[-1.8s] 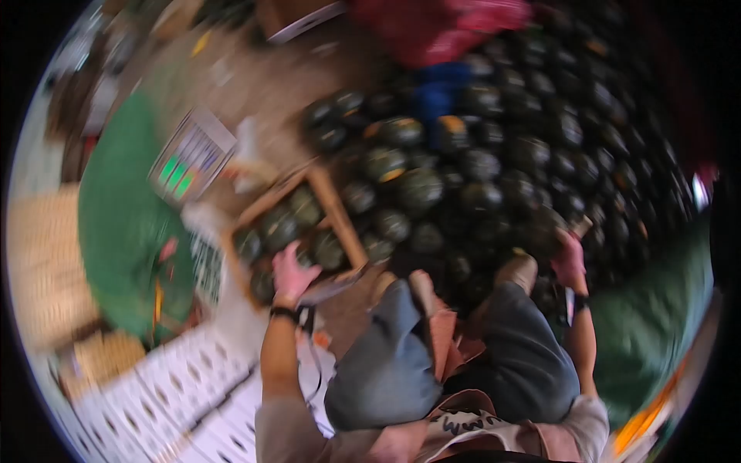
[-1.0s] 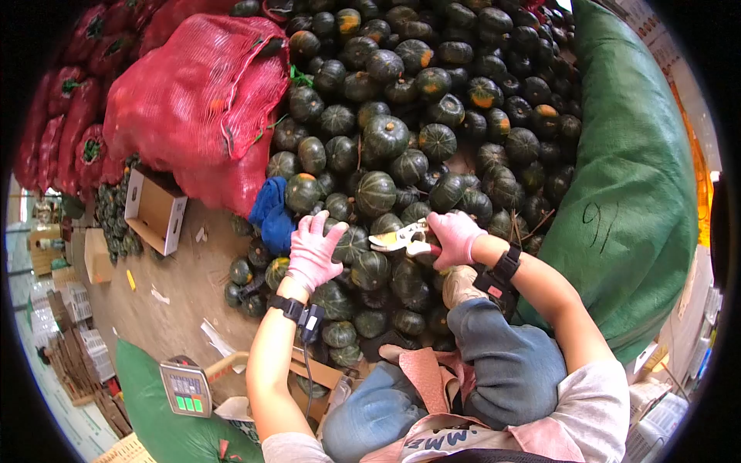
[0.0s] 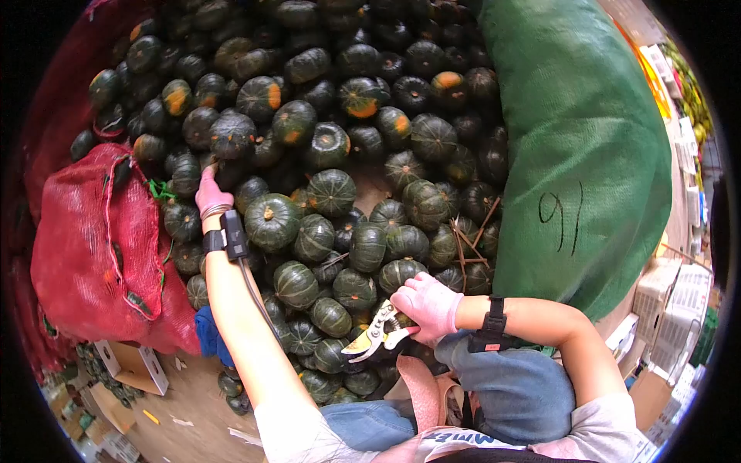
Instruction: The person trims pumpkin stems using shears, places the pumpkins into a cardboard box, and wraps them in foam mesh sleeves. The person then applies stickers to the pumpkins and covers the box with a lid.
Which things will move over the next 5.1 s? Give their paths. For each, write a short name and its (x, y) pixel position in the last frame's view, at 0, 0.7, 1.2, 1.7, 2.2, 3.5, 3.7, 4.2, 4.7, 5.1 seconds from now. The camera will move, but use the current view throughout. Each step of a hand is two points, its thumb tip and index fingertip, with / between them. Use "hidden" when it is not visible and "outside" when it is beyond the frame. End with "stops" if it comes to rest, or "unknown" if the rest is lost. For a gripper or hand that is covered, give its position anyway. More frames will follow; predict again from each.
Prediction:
red-handled pruning shears: (380, 332) (365, 294) (393, 275) (454, 257) (534, 375) outside outside outside (433, 410) (407, 293)
green pumpkin with a yellow rotten patch: (225, 172) (226, 258) (323, 320) (389, 324) outside hidden hidden hidden hidden hidden
left hand: (220, 193)/(214, 163) (184, 280)/(215, 231) (364, 329)/(307, 324) (427, 349)/(302, 323) outside/(487, 433) outside outside outside (474, 438)/(458, 445) (384, 300)/(325, 283)
right hand: (411, 332)/(401, 308) (395, 320)/(397, 286) (390, 348)/(353, 292) (436, 334)/(393, 261) (511, 436)/(516, 364) unknown

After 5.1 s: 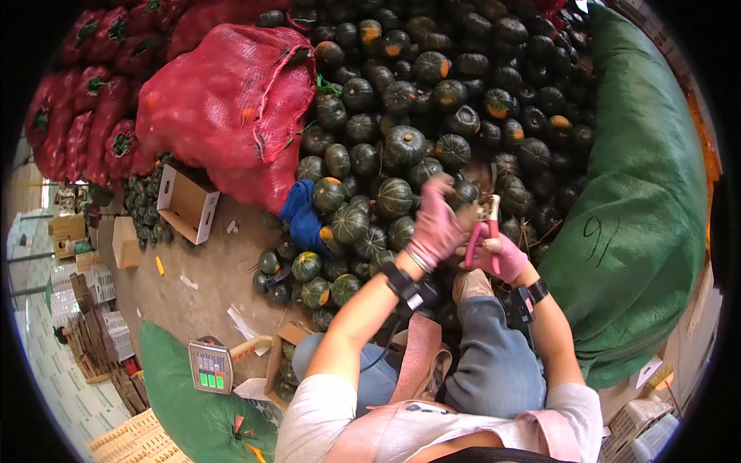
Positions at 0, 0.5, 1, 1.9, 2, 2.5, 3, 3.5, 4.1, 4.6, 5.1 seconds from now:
red-handled pruning shears: (486, 214) (510, 205) (467, 216) (456, 287) (456, 291) (327, 385) (359, 328) (415, 205) (395, 232) (399, 238) (385, 260)
small green pumpkin: (404, 146) (414, 140) (408, 207) outside outside outside (311, 384) (319, 386) stops
left hand: (471, 209)/(445, 174) (419, 148)/(409, 139) (357, 203)/(409, 175) outside outside outside (324, 388)/(294, 383) (340, 429)/(327, 439) (333, 436)/(336, 437) (259, 435)/(251, 438) (249, 422)/(248, 425)
right hand: (489, 245)/(466, 227) (506, 242)/(514, 208) (474, 251)/(491, 209) (474, 383)/(477, 367) (472, 388)/(483, 378) outside (360, 374)/(365, 353) (403, 248)/(429, 222) (382, 282)/(385, 247) (404, 293)/(393, 276) (385, 317)/(367, 302)

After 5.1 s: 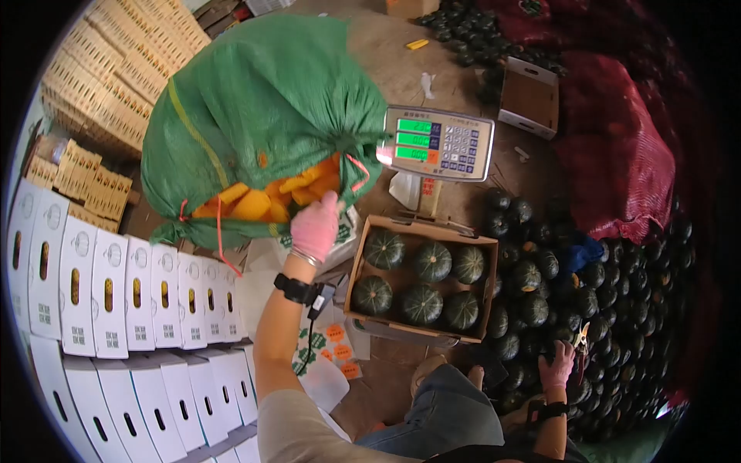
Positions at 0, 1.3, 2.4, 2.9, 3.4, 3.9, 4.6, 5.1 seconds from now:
small green pumpkin: (421, 303) (421, 303) (421, 303) (421, 303) (421, 303) (421, 303) (475, 310) (465, 316)
yellow foam mesh sleeve: hidden (435, 302) (464, 337) (470, 343) (449, 347) (426, 311) (476, 315) (467, 315)
left hand: (341, 206)/(330, 204) (426, 330)/(423, 323) (442, 326)/(455, 323) (461, 338)/(462, 332) (436, 324)/(446, 330) (411, 291)/(414, 288) (465, 295)/(463, 291) (448, 288)/(452, 289)
right hand: (541, 360)/(556, 341) (467, 340)/(467, 340) (478, 345)/(470, 331) (466, 347)/(466, 332) (483, 332)/(465, 330) (430, 307)/(428, 306) (494, 314)/(496, 307) (496, 300)/(500, 297)

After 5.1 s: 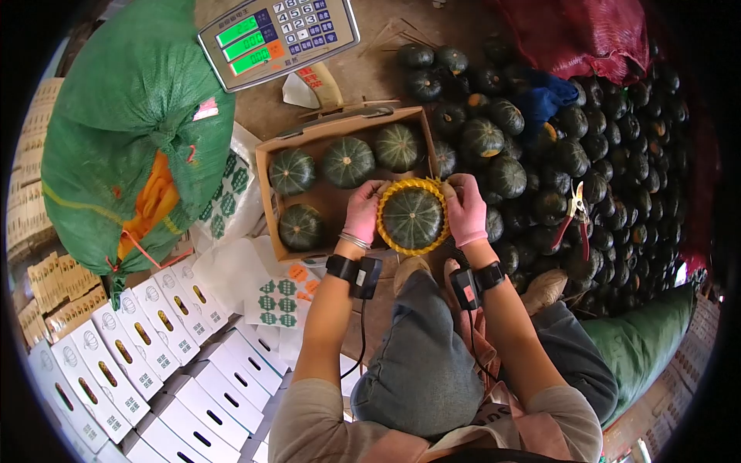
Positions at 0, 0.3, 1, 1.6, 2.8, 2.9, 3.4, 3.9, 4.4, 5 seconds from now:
small green pumpkin: (412, 216) (412, 214) (334, 222) (310, 225) (310, 225) (310, 225) (310, 225) (310, 225) (310, 225) hidden
small green pumpkin: (405, 205) (405, 205) (405, 205) (405, 205) (405, 205) (405, 205) (405, 205) (405, 205) (322, 207) (366, 211)
yellow foam mesh sleeve: (412, 216) (414, 215) (343, 223) (330, 210) (330, 210) (330, 210) (330, 210) (330, 210) (330, 210) hidden
yellow foam mesh sleeve: hidden hidden hidden hidden (324, 226) (329, 226) (356, 260) (327, 283) (318, 202) (359, 208)
left hand: (382, 187)/(388, 185) (383, 202)/(380, 193) (349, 184)/(320, 169) (178, 198)/(162, 206) (329, 248)/(318, 238) (333, 251)/(324, 239) (354, 269)/(347, 252) (277, 255)/(296, 236) (295, 192)/(295, 187) (329, 196)/(328, 192)
right hand: (446, 185)/(451, 179) (445, 213)/(449, 198) (385, 222)/(366, 235) (400, 236)/(386, 231) (348, 245)/(337, 208) (363, 231)/(347, 204) (371, 261)/(350, 232) (362, 286)/(352, 283) (333, 182)/(340, 179) (381, 175)/(383, 174)

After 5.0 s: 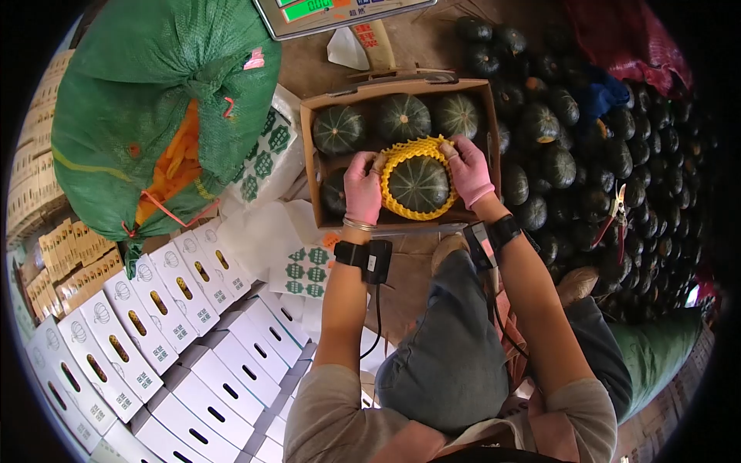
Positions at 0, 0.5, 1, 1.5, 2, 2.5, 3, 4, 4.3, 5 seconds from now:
small green pumpkin: hidden hidden (412, 179) (406, 178) (396, 181) stops
small green pumpkin: (418, 183) (417, 189) (467, 175) (462, 180) (474, 183) stops
small green pumpkin: (456, 117) (456, 117) (456, 117) (456, 117) (455, 115) (467, 189) (471, 192) (484, 200) stops
yellow foam mesh sleeve: hidden hidden (407, 169) (409, 172) (396, 181) stops
yellow foam mesh sleeve: (418, 178) (424, 185) (473, 173) (457, 176) (473, 185) stops
yellow foam mesh sleeve: hidden hidden hidden hidden hidden (197, 168) (438, 227) (486, 240) (490, 237) (472, 261)
left hand: (381, 162)/(381, 158) (388, 188)/(390, 169) (432, 195)/(415, 162) (424, 205)/(423, 166) (196, 147)/(186, 143) (216, 163)/(207, 167) (431, 215)/(431, 206) (456, 248)/(470, 223) (479, 234)/(482, 214) (438, 223)/(444, 213)
right hand: (441, 146)/(442, 146) (456, 198)/(444, 171) (445, 206)/(477, 142) (452, 211)/(441, 162) (448, 151)/(444, 95) (467, 218)/(455, 171) (448, 244)/(462, 216) (502, 244)/(489, 232) (492, 229)/(487, 211) (506, 266)/(477, 255)

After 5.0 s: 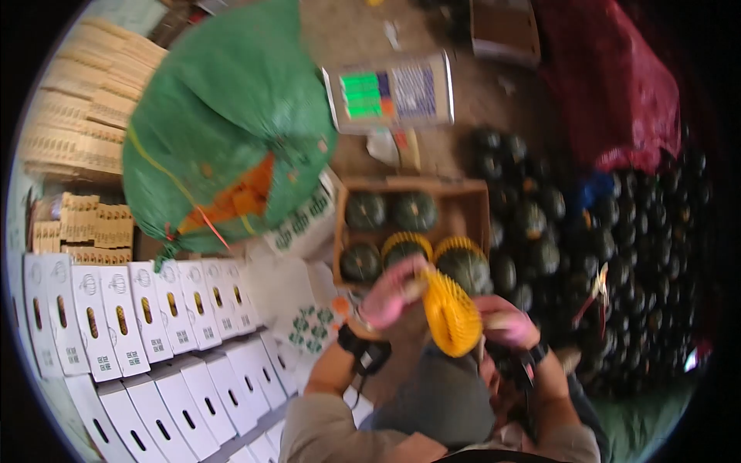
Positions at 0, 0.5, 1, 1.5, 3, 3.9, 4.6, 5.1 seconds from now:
small green pumpkin: (463, 272) (463, 272) (440, 258) (404, 260) (447, 220) (458, 215) stops
small green pumpkin: (413, 212) (413, 212) (413, 212) (413, 212) (413, 212) (437, 260) (437, 269) (440, 271)
yellow foam mesh sleeve: (450, 313) (470, 309) (436, 279) (402, 261) (444, 220) (458, 215) stops
left hand: (427, 279)/(433, 275) (458, 301)/(460, 288) (424, 258)/(424, 249) (378, 243)/(377, 240) (416, 238)/(411, 212) (438, 285)/(443, 248) (249, 205)/(240, 196) (265, 208)/(267, 214)
right hand: (478, 320)/(457, 314) (495, 300)/(490, 303) (458, 277)/(463, 269) (426, 244)/(430, 239) (429, 241)/(463, 196) (437, 282)/(448, 243) (447, 291)/(449, 273) (458, 300)/(461, 289)

